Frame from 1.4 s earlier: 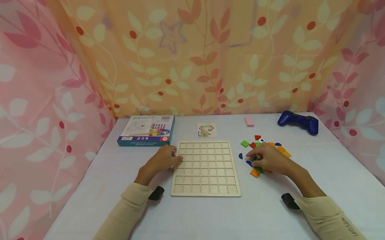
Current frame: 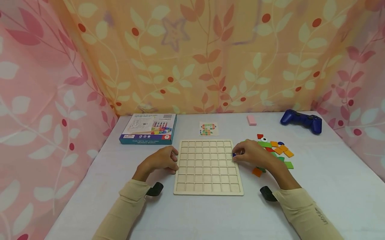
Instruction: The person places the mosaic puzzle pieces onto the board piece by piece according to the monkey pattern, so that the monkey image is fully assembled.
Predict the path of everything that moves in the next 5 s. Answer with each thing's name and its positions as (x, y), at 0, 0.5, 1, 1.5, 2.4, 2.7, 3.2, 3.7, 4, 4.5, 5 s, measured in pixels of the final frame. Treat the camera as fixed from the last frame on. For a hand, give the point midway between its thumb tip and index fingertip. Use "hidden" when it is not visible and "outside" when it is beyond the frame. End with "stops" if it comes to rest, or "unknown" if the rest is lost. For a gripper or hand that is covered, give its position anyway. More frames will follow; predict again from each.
right hand: (232, 158) (227, 157) (228, 156) (234, 152) (259, 144) (266, 144) (281, 143) (285, 147) (288, 147) (292, 153) (288, 149)

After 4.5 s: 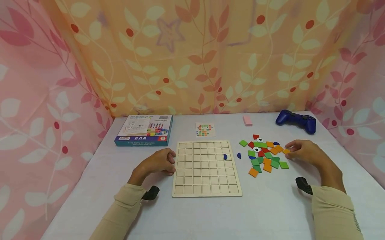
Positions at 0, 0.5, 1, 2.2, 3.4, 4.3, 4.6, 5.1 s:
orange square tile: (286, 151) (282, 148) (264, 145) (224, 155) (219, 157) stops
right hand: (287, 153) (284, 150) (263, 146) (223, 155) (219, 156) (228, 149) (234, 144) (245, 138)

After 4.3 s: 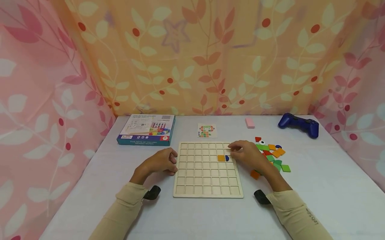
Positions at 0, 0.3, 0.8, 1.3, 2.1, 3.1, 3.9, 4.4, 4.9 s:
red quarter-circle tile: (258, 139) (258, 139) (258, 139) (257, 138) (256, 139) (243, 140) (221, 149) (220, 151) (219, 151)
right hand: (230, 151) (236, 145) (248, 140) (254, 138) (258, 141) (243, 143) (220, 151) stops

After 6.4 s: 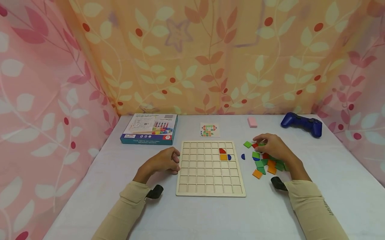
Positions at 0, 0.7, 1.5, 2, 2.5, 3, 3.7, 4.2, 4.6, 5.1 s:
red quarter-circle tile: (255, 145) (253, 144) (234, 153) (225, 160) (224, 164) stops
right hand: (254, 146) (250, 146) (232, 155) (223, 163) (223, 165) (224, 164) (234, 153) (243, 149) (256, 152) (272, 163)

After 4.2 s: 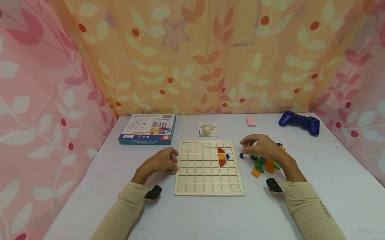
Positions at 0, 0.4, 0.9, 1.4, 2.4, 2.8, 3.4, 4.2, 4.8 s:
green square tile: (278, 165) (278, 165) (279, 166) (279, 166) (270, 163) (253, 160) (230, 163) (215, 162) (214, 163)
right hand: (241, 148) (254, 151) (270, 162) (276, 166) (270, 165) (252, 163) (229, 164) (213, 164) (212, 166)

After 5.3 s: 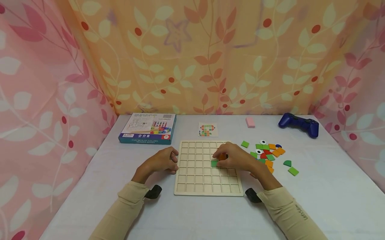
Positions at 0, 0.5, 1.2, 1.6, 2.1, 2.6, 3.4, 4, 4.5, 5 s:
white round eye tile: (259, 152) (259, 152) (259, 152) (259, 151) (258, 151) (255, 149) (231, 154) (218, 157) (216, 156) (214, 156)
right hand: (214, 163) (234, 151) (254, 151) (257, 151) (256, 151) (254, 151) (229, 155) (216, 158) stops

